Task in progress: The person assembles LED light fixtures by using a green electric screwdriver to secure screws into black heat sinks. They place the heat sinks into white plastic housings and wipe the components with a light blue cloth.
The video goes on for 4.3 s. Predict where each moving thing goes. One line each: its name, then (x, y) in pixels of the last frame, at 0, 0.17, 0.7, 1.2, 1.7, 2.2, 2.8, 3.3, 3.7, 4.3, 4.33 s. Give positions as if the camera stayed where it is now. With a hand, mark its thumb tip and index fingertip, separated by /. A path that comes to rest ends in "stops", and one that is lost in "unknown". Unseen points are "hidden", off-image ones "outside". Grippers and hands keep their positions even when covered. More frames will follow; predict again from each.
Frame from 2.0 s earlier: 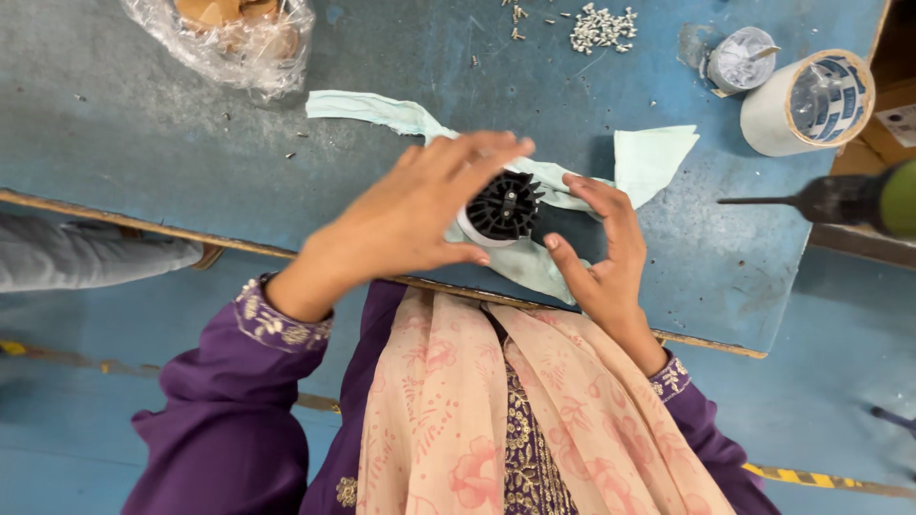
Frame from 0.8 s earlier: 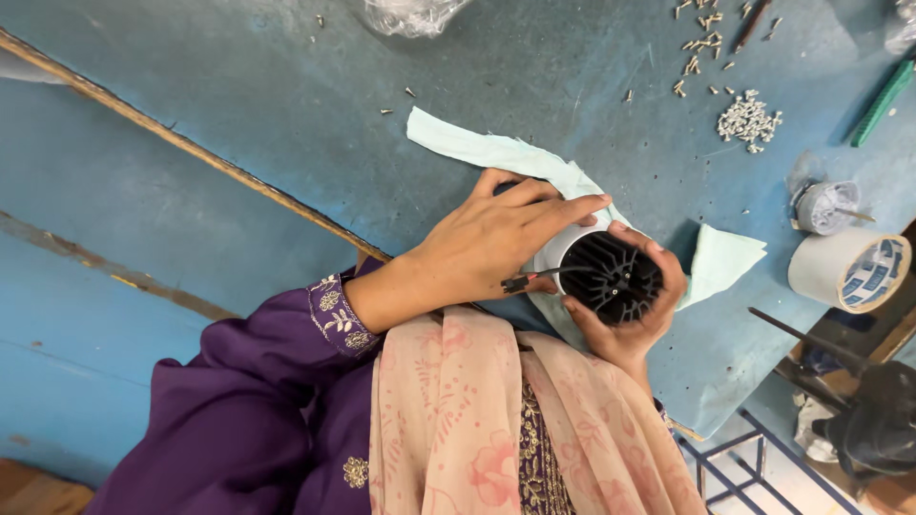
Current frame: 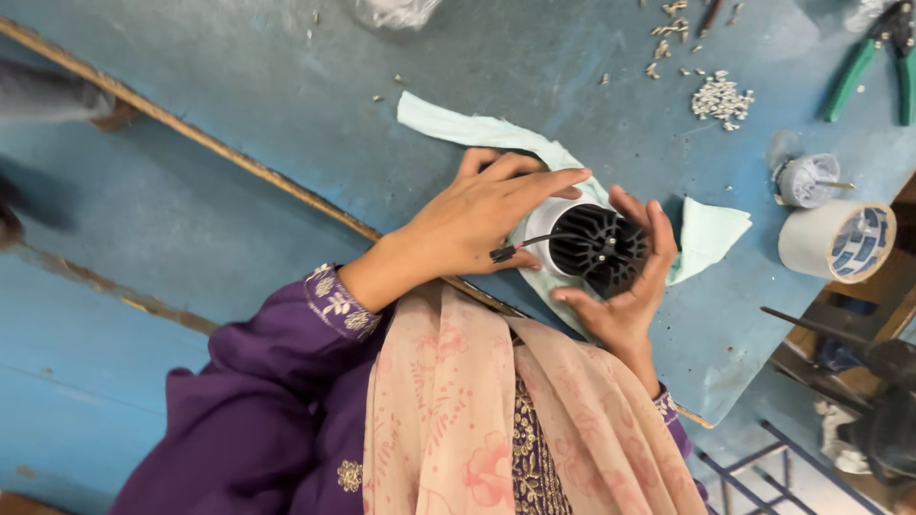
green electric screwdriver: (884, 401) (884, 401) outside (891, 377) (887, 383) (878, 345) (851, 266) (868, 270) (859, 271) (857, 290) (857, 292)
left hand: (538, 272)/(584, 171) (510, 234)/(560, 166) (613, 67)/(619, 64) (619, 50)/(635, 39) (607, 68)/(628, 49) (607, 103)/(600, 84) (604, 204)/(618, 155) (604, 204)/(618, 154) (607, 212)/(631, 169) (604, 212)/(646, 167) (604, 212)/(645, 165)
right hand: (556, 289)/(654, 210) (635, 304)/(669, 251) outside outside outside outside outside/(901, 318) outside/(897, 322) outside/(892, 320) outside outside

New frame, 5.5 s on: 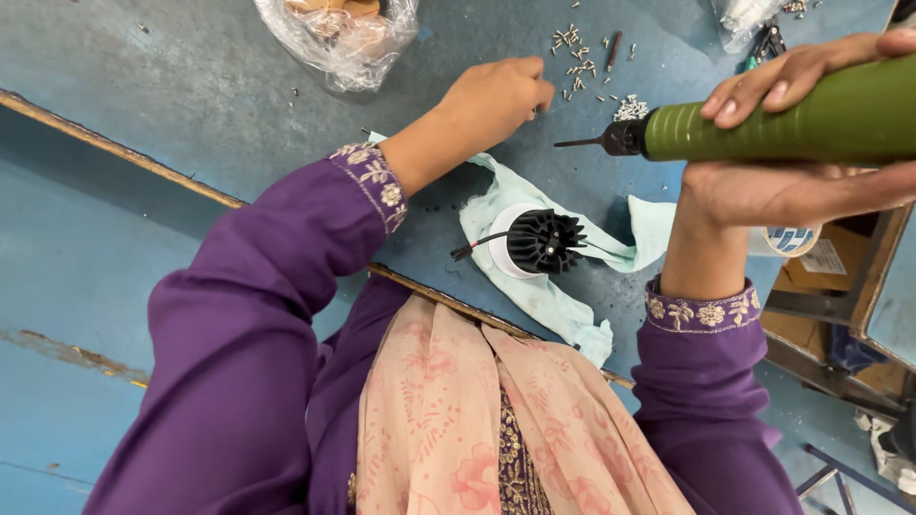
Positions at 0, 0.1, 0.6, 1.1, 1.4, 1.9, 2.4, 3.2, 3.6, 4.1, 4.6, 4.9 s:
green electric screwdriver: (773, 122) (777, 128) (801, 165) (802, 168) (799, 170) (758, 181) (728, 181) (716, 184) (702, 192) (692, 201) (818, 215) (853, 303)
small silver screw: hidden hidden (558, 154) (554, 163) (552, 163) (524, 194) (511, 231) hidden hidden hidden hidden hidden
left hand: (531, 114)/(536, 107) (535, 107)/(534, 104) (550, 151)/(553, 139) (548, 157)/(548, 132) (548, 160)/(548, 133) (521, 193)/(517, 147) (498, 228)/(501, 186) (475, 252)/(509, 200) (498, 260)/(509, 190) (558, 281)/(575, 221) (533, 285)/(566, 207) (512, 178)/(549, 111)
right hand: outside/(869, 55) outside/(857, 71) outside/(912, 162) outside outside outside/(849, 164) outside/(808, 165) outside/(772, 185) (900, 255)/(753, 168) (880, 275)/(733, 182) outside/(847, 227) outside

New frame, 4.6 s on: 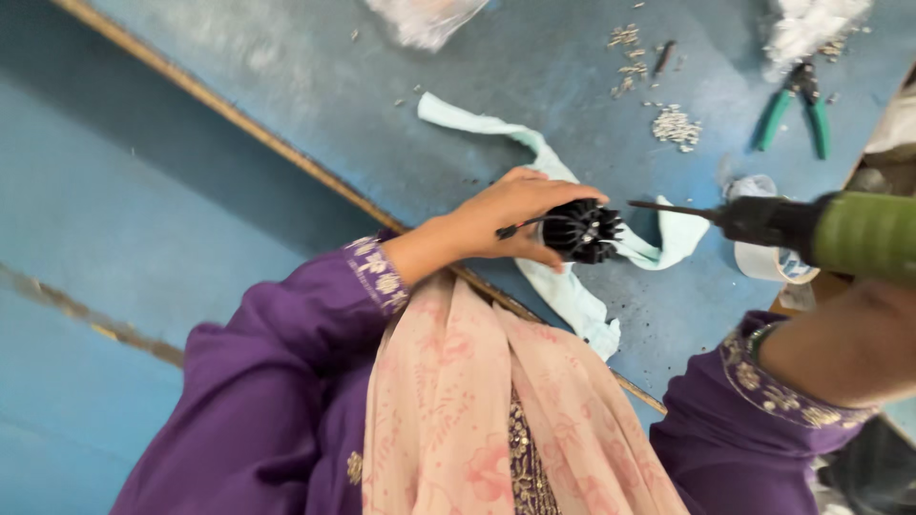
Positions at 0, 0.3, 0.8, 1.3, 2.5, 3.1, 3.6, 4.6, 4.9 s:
green electric screwdriver: (859, 233) (863, 324) (849, 364) (841, 338) (838, 321) (842, 363) (821, 348) (830, 381) (830, 373)
left hand: (555, 272)/(600, 199) (547, 164)/(593, 105) (588, 89)/(591, 82) (584, 77)/(590, 72) (624, 115)/(636, 91) (584, 337)/(596, 335) (572, 281)/(591, 275) (611, 275)/(628, 254) (617, 272)/(633, 241)
right hand: outside/(882, 248) outside outside/(871, 337) outside/(875, 319) outside/(855, 288) outside outside/(885, 346) outside (902, 472)/(900, 411)

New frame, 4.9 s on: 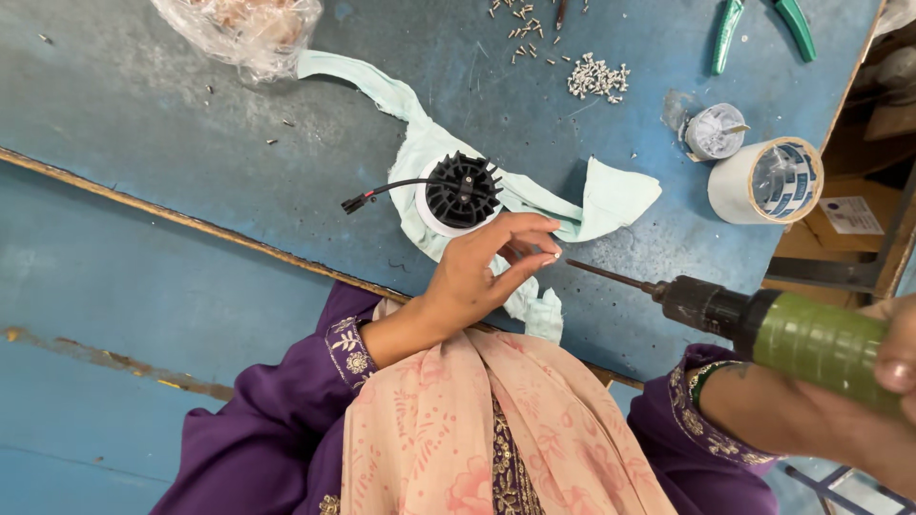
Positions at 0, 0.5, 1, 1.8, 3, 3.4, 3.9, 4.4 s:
LED fixture with black heat sink and white housing: (459, 193) (459, 193) (459, 193) (455, 195) (458, 200) (453, 201) (429, 203) (416, 215)
green electric screwdriver: (816, 340) (807, 347) (755, 352) (706, 310) (736, 222) (744, 172) (603, 113) (496, 37)
small silver screw: (558, 256) (562, 267) (517, 271) (491, 233) hidden hidden hidden hidden
left hand: (546, 261)/(553, 223) (550, 271)/(558, 230) (513, 273)/(514, 242) (490, 228)/(466, 214) (490, 202)/(473, 183) (479, 219)/(462, 178) (454, 220)/(423, 175) (437, 224)/(404, 180)
right hand: outside/(911, 381) (880, 398)/(903, 385) outside/(860, 426) (915, 502)/(784, 332) outside/(831, 160) outside/(746, 122) (731, 201)/(509, 70) (620, 183)/(489, 83)

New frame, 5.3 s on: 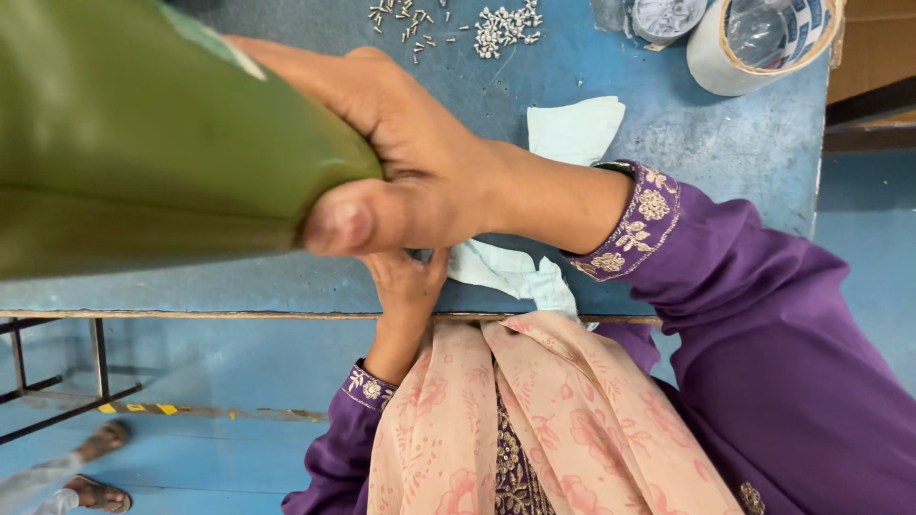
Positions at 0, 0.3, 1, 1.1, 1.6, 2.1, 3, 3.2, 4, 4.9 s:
LED fixture with black heat sink and white housing: (415, 232) (417, 233) (441, 201) (440, 198) (459, 179) (449, 180) (447, 178) (453, 175) (446, 177) (497, 139)
green electric screwdriver: (157, 143) (237, 116) (597, 60) (600, 63) (513, 37) (508, 28) (524, 10) (524, 13) (557, 23) outside
left hand: (446, 236)/(381, 209) (445, 232)/(381, 204) (442, 240)/(341, 184) (452, 226)/(348, 174) (496, 214)/(400, 132) (489, 217)/(382, 132) (487, 211)/(383, 136) (489, 211)/(390, 131) (474, 210)/(393, 131) (458, 151)/(493, 122)
right hand: (362, 229)/(248, 91) (414, 217)/(344, 169) (830, 120)/outside (858, 64)/outside outside outside outside outside outside outside

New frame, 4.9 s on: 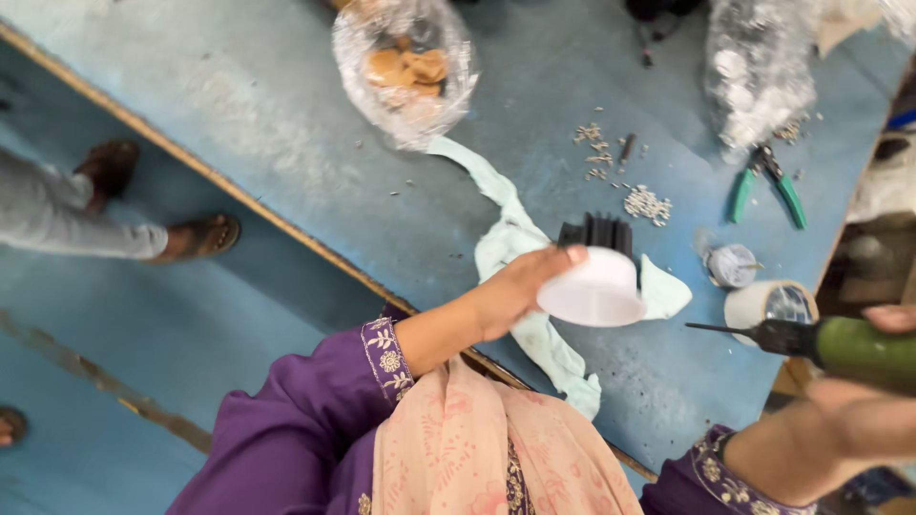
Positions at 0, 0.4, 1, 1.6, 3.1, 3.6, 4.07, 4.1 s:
LED fixture with black heat sink and white housing: (593, 272) (589, 277) (444, 74) (491, 45) stops
green electric screwdriver: (859, 348) (872, 389) (884, 377) (880, 347) hidden hidden hidden hidden
left hand: (576, 262)/(592, 258) (565, 236)/(610, 264) (480, 66)/(494, 23) (488, 89)/outside (688, 116)/(687, 115) outside outside outside
right hand: outside/(882, 342) outside/(895, 365) (867, 404)/(878, 341) (879, 379)/(898, 329) (576, 359)/(585, 359) unknown

